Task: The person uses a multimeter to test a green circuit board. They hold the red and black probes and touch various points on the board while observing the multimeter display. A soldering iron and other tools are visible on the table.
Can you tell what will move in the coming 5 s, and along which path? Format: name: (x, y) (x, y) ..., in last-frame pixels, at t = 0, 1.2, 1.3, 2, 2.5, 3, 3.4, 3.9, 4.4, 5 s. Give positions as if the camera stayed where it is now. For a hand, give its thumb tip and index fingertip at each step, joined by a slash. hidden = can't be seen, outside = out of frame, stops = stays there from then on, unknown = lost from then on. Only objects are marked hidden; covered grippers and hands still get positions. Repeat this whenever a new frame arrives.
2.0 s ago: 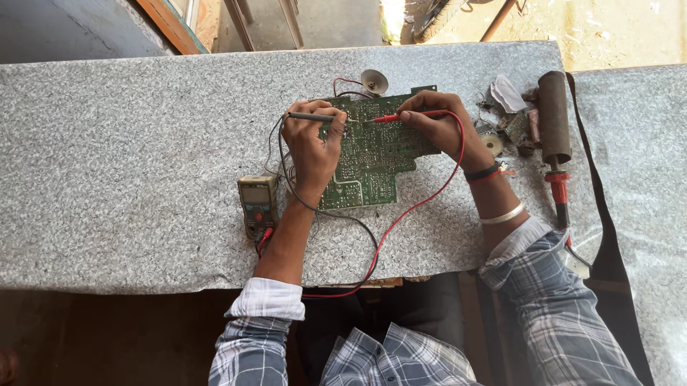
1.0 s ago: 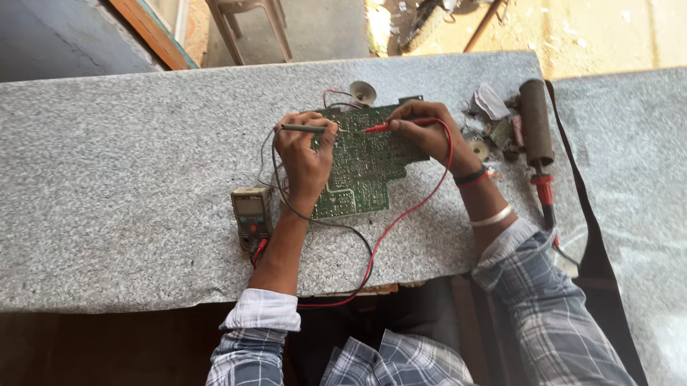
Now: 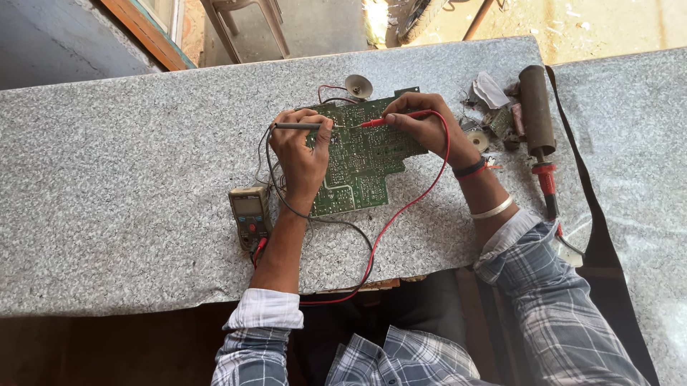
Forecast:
black multimeter probe: (301, 127) (300, 126) (301, 125) (303, 125) (314, 129) stops
left hand: (332, 122)/(328, 125) (334, 122)/(328, 125) (333, 122)/(328, 124) (336, 122)/(331, 125) (340, 127)/(336, 102) (340, 126)/(335, 102) (338, 124)/(333, 102) (340, 127)/(334, 107) stops

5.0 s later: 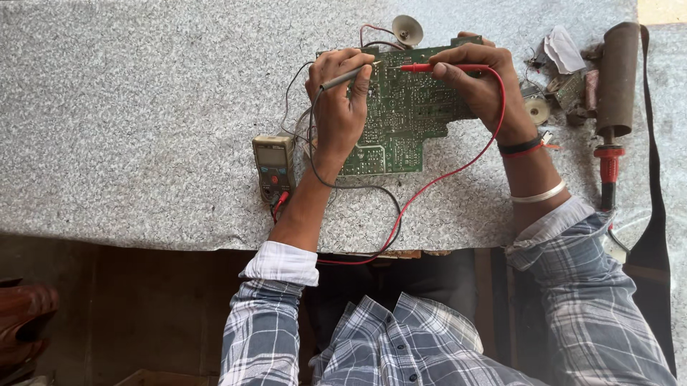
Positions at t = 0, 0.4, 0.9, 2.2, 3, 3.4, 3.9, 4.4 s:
left hand: (372, 71)/(372, 60) (375, 71)/(376, 62) (372, 69)/(375, 65) (374, 74)/(370, 72) stops

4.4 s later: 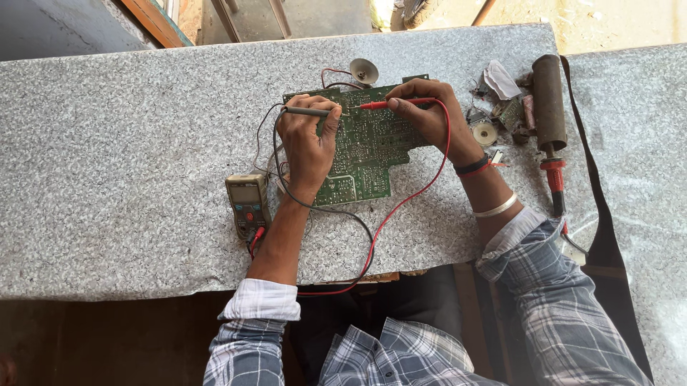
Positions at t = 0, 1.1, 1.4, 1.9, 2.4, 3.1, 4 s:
left hand: (342, 111)/(338, 111) (341, 111)/(337, 110) (341, 111)/(336, 111) (339, 111)/(336, 108) (334, 109)/(330, 89) (334, 109)/(331, 91) (339, 110)/(334, 107)

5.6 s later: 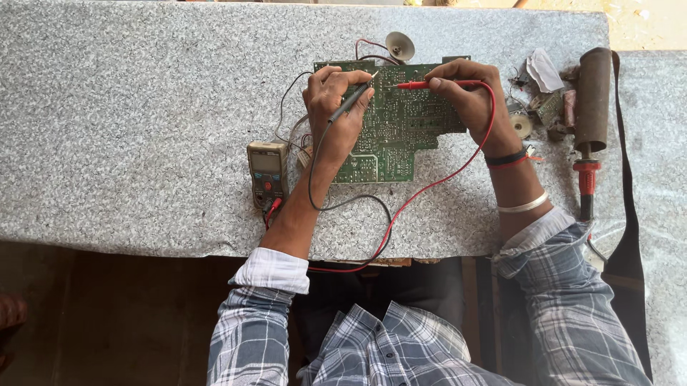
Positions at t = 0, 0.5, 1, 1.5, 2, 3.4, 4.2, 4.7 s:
red multimeter probe: (428, 85) (428, 74) (428, 81) (427, 82) (423, 82) (418, 82) (412, 84) (405, 86)
black multimeter probe: (350, 101) (341, 86) (346, 89) (345, 89) (338, 91) (335, 91) (338, 90) (330, 93)
left hand: (376, 91)/(367, 77) (371, 84)/(367, 73) (375, 85)/(371, 76) (373, 86)/(371, 74) (368, 87)/(364, 77) (365, 88)/(361, 78) (367, 88)/(363, 78) (359, 91)/(355, 79)
right hand: (430, 83)/(427, 80) (435, 73)/(425, 68) (434, 75)/(423, 73) (431, 77)/(423, 73) (427, 78)/(418, 75) (421, 79)/(412, 76) (413, 86)/(411, 79) (408, 83)/(409, 79)

